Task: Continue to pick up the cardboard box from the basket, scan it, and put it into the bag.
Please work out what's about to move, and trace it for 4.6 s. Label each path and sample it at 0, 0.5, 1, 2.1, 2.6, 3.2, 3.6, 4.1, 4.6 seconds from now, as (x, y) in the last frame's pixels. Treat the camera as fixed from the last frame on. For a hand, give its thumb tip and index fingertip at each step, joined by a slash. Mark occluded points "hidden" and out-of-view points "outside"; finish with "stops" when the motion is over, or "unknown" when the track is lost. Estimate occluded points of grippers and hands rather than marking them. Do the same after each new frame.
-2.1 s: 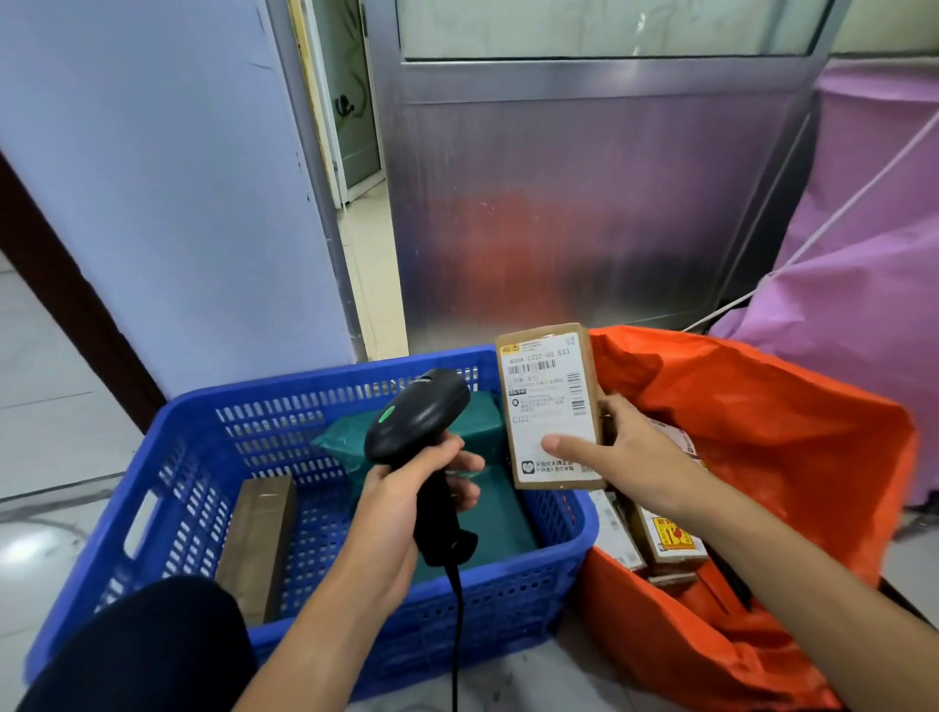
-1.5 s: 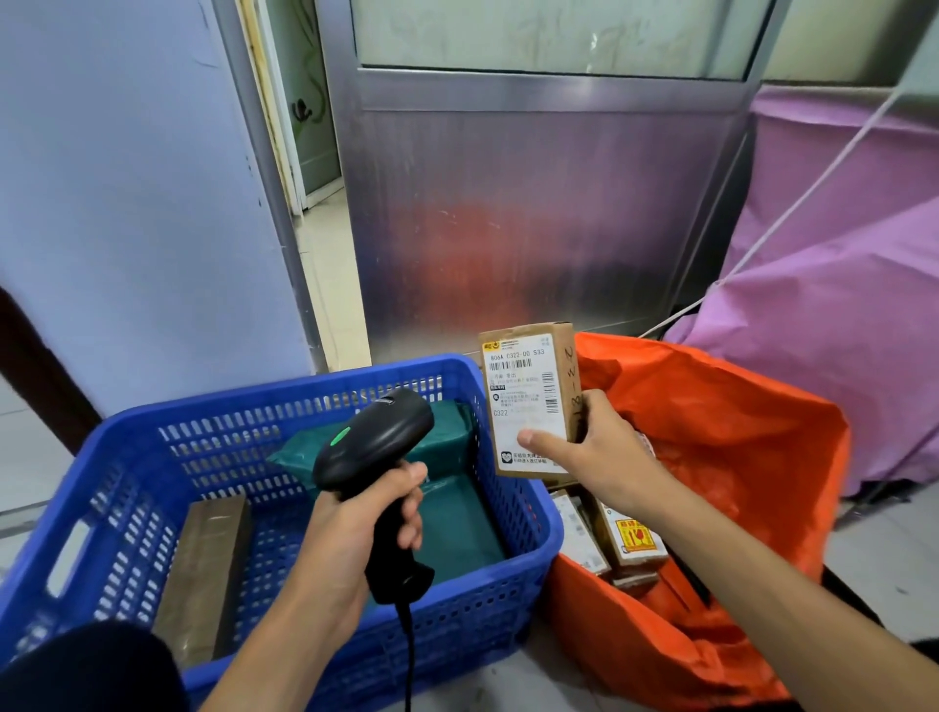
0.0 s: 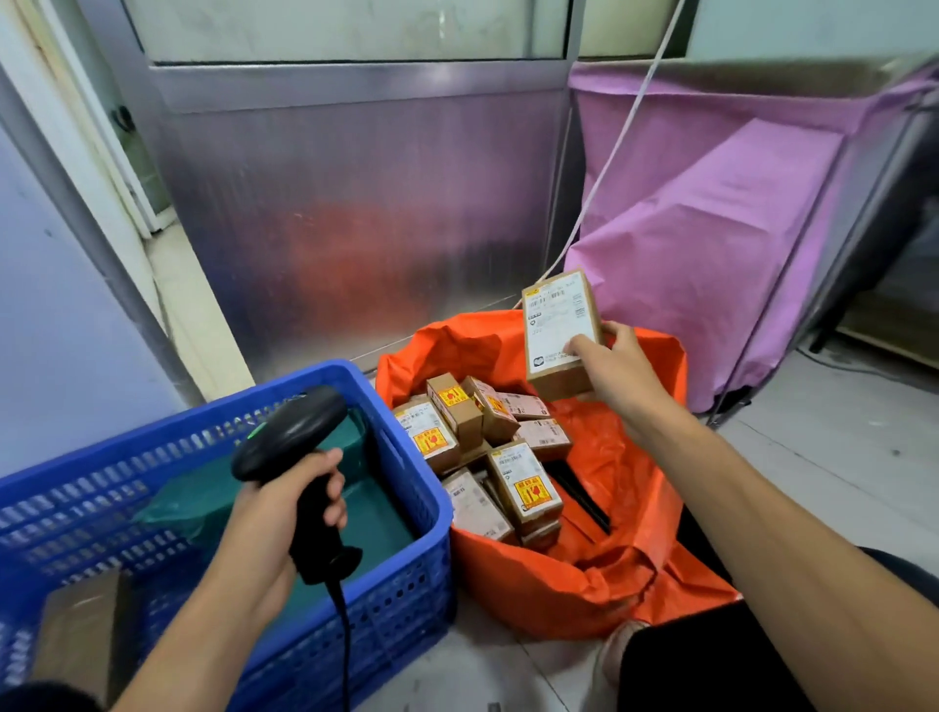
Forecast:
black barcode scanner: (298, 467) (370, 446) (437, 429) (445, 425) (448, 423) (450, 422) (452, 424) (448, 426) (241, 441)
small cardboard box with white label: (562, 333) (579, 347) (574, 465) (567, 487) stops
small cardboard box with yellow fragile sticker: (455, 408) (455, 408) (455, 408) (455, 408) (449, 391) stops
left hand: (342, 453)/(328, 467) (397, 434)/(400, 446) (453, 422)/(456, 439) (460, 415)/(454, 444) (463, 414)/(455, 433) (464, 414)/(457, 424) (467, 416)/(463, 438) (465, 414)/(453, 460) (269, 421)/(265, 451)
right hand: (571, 342)/(593, 319) (588, 343)/(594, 353) (590, 456)/(600, 468) (498, 490)/(517, 476) (445, 417)/(467, 389) (473, 389)/(474, 403) (486, 386)/(490, 395) (498, 413)/(505, 425) (373, 375)/(367, 391)

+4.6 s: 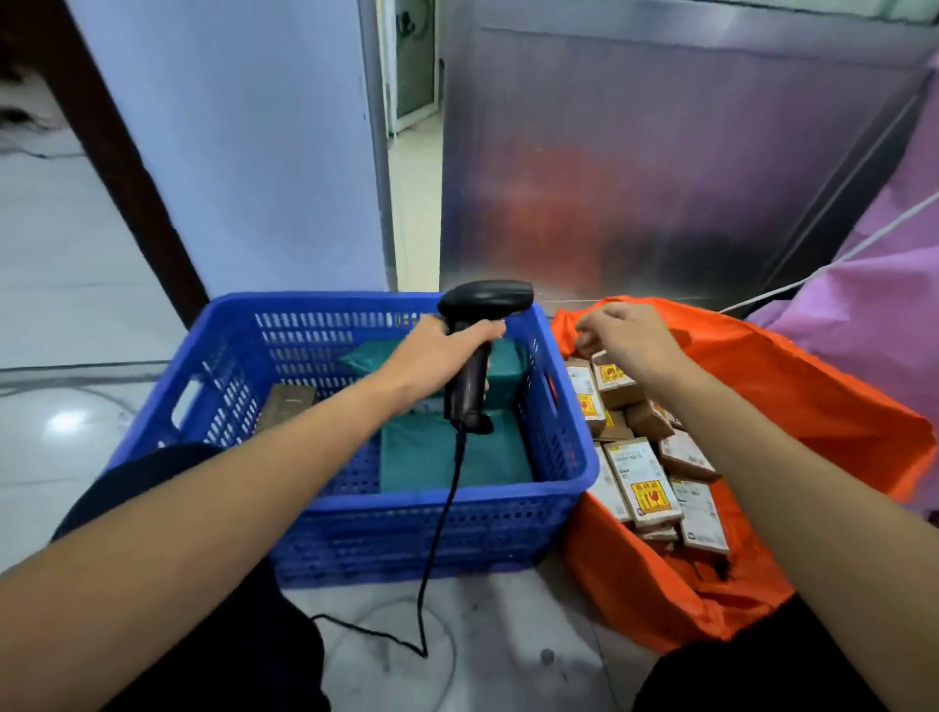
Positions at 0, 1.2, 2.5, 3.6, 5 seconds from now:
black barcode scanner: (475, 335) (198, 304) (194, 301) (345, 324) (415, 394)
long taped cardboard box: (285, 411) (285, 411) (302, 446) (514, 311) (506, 398)
left hand: (502, 327)/(489, 350) (232, 310)/(226, 316) (217, 307)/(208, 317) (366, 338)/(363, 348) (483, 383)/(471, 392)
right hand: (590, 324)/(578, 336) (356, 380)/(365, 399) (273, 450)/(328, 406) (500, 315)/(565, 255) (550, 357)/(540, 363)

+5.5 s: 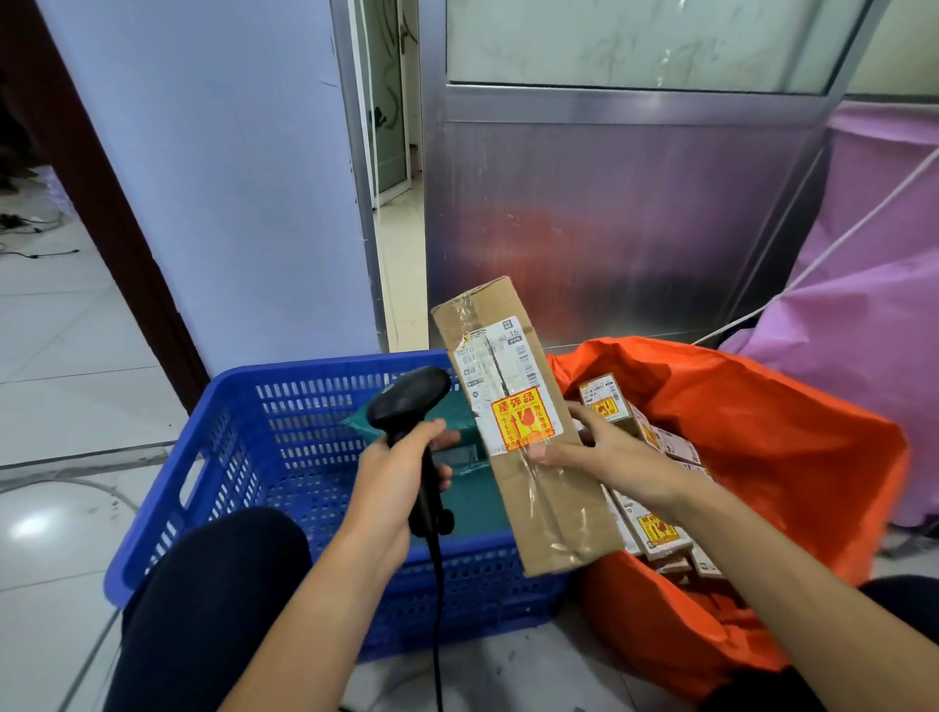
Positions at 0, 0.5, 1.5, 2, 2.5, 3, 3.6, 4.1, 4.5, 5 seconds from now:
black barcode scanner: (412, 429) (410, 420) (414, 436) (424, 439) (424, 439) (427, 438) (435, 421) (451, 431) stops
long taped cardboard box: (525, 426) (548, 414) (548, 393) (546, 393) (542, 398) (541, 398) (550, 421) (549, 429) stops
left hand: (441, 422)/(442, 428) (442, 423)/(439, 440) (453, 418)/(443, 443) (467, 424)/(456, 448) (465, 426)/(453, 447) (469, 429)/(457, 449) (459, 437)/(447, 464) (471, 454)/(453, 479) (472, 455)/(449, 485) (473, 451)/(454, 479)
right hand: (532, 457)/(538, 403) (553, 433)/(573, 387) (553, 419)/(587, 365) (554, 420)/(589, 364) (551, 428)/(588, 367) (552, 428)/(585, 368) (557, 443)/(583, 382) (556, 448)/(577, 390) stops

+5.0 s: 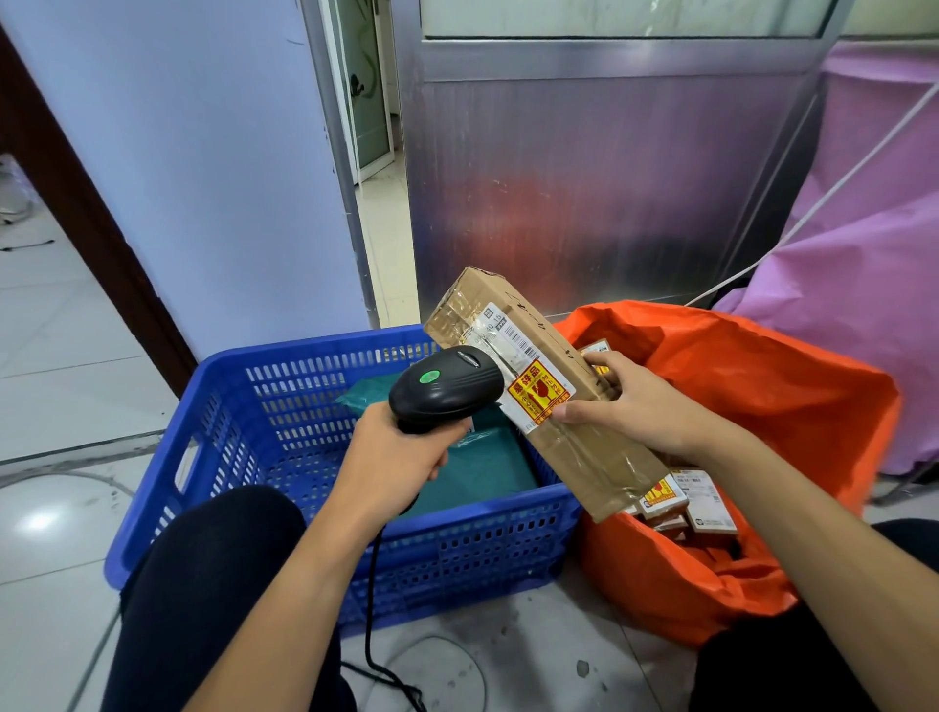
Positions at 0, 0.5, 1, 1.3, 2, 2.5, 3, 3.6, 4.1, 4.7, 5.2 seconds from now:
black barcode scanner: (440, 399) (451, 402) (549, 401) (570, 398) (584, 409) (580, 408) (583, 411) (570, 401) (485, 341) (379, 332) (305, 343)
long taped cardboard box: (544, 393) (603, 377) (645, 372) (656, 373) (711, 367) (750, 472) (730, 507) (720, 511) stops
left hand: (465, 418)/(447, 448) (484, 412)/(479, 426) (586, 405)/(585, 418) (618, 396)/(601, 410) (618, 410)/(613, 415) (608, 412)/(605, 422) (611, 415)/(609, 423) (599, 401)/(594, 409) (514, 342)/(516, 348) (408, 331)/(413, 342) (334, 337)/(335, 349)
right hand: (550, 411)/(570, 360) (610, 391)/(645, 359) (664, 373)/(661, 377) (709, 365)/(689, 366) (717, 394)/(716, 405) (745, 463)/(801, 499) (713, 499)/(732, 512) (694, 440)/(705, 453) (654, 351)/(657, 361) (564, 343)/(571, 354) (504, 392)/(514, 390)

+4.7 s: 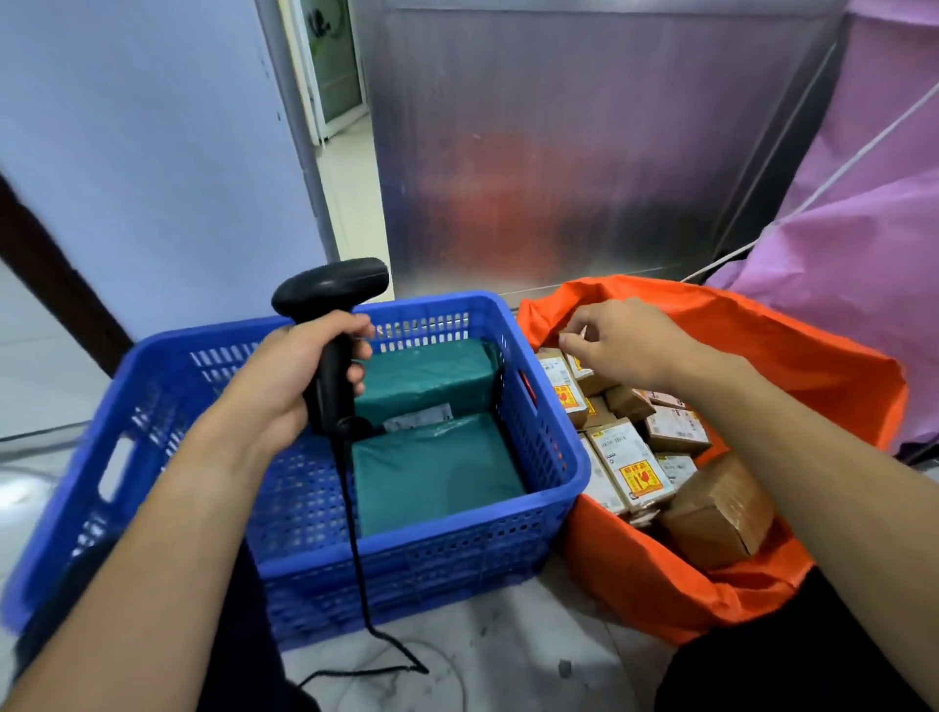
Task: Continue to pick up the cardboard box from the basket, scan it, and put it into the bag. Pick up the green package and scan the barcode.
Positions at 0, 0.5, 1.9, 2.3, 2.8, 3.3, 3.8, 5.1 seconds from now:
black barcode scanner: (330, 323) (242, 333) (251, 292) (228, 290) (220, 297) (245, 318) (285, 360) (440, 394)
green plastic package with white label: (411, 385) (411, 385) (398, 382) (384, 375) (385, 332) (438, 325) (517, 364) (558, 450)
left hand: (368, 320)/(374, 334) (279, 325)/(280, 340) (282, 293)/(283, 306) (253, 293)/(255, 302) (247, 295)/(249, 305) (277, 312)/(280, 329) (318, 359)/(324, 373) (473, 399)/(471, 397)
right hand: (558, 333)/(565, 345) (486, 385)/(498, 381) (453, 372)/(463, 376) (412, 353)/(426, 350) (408, 280)/(430, 274) (462, 204)/(467, 181) (589, 238)/(627, 238) (619, 443)/(601, 462)

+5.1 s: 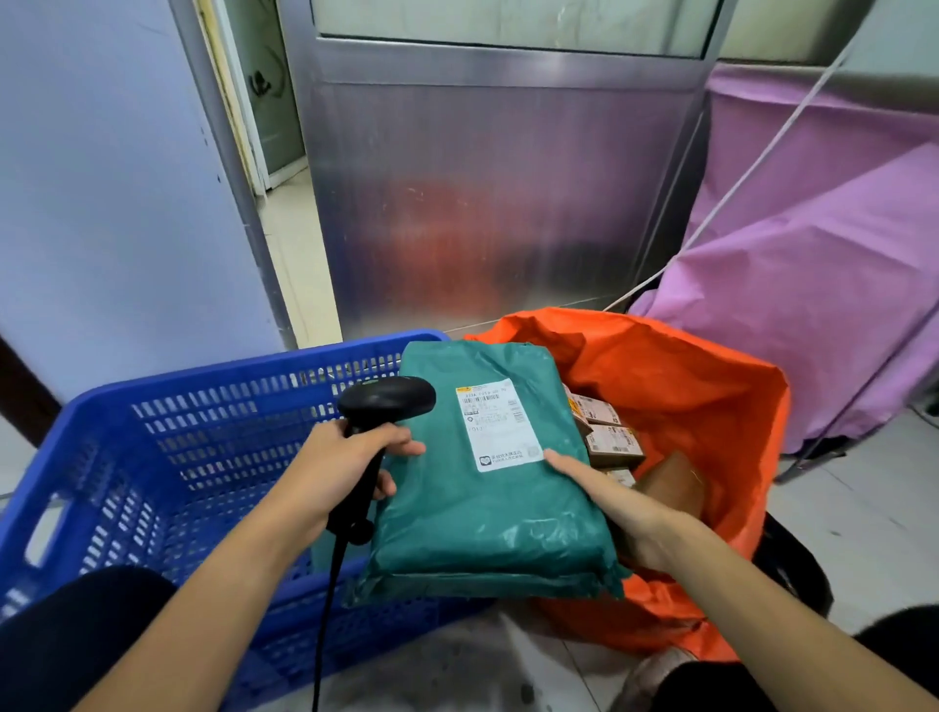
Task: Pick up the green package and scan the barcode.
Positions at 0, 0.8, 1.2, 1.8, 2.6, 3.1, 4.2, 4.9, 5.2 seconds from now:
black barcode scanner: (376, 429) (364, 403) (360, 397) (372, 396) (367, 394) (367, 397) (482, 399) (565, 379) (556, 385)
green plastic package with white label: (487, 470) (466, 440) (455, 429) (461, 424) (449, 418) (462, 418) (602, 411) (673, 427) (650, 432)
left hand: (406, 430)/(406, 429) (399, 390)/(396, 414) (397, 385)/(389, 405) (408, 391)/(399, 411) (403, 390)/(396, 409) (399, 391)/(395, 412) (502, 413)/(513, 415) (573, 366)/(573, 376) (564, 374)/(564, 386)
right hand: (540, 457)/(531, 477) (504, 449)/(522, 438) (502, 448)/(527, 418) (504, 440)/(538, 411) (496, 451)/(533, 404) (506, 450)/(539, 410) (637, 427)/(662, 436) (701, 421)/(687, 443) (680, 426)/(663, 442)

